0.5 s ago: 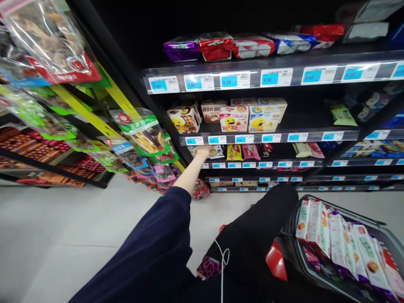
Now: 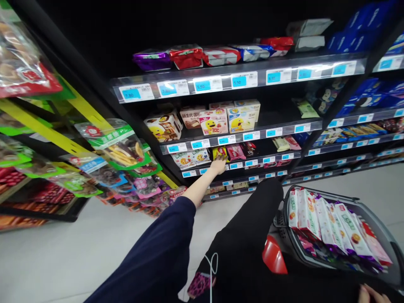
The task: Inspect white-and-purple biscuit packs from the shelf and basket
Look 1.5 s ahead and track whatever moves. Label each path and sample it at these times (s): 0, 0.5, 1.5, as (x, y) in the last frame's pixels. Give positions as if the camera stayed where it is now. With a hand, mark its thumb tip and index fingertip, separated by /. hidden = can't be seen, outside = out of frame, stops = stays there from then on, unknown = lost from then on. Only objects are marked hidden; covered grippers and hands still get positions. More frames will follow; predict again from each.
left hand: (226, 168)/(228, 156) (247, 160)/(242, 151) (252, 163)/(252, 149)

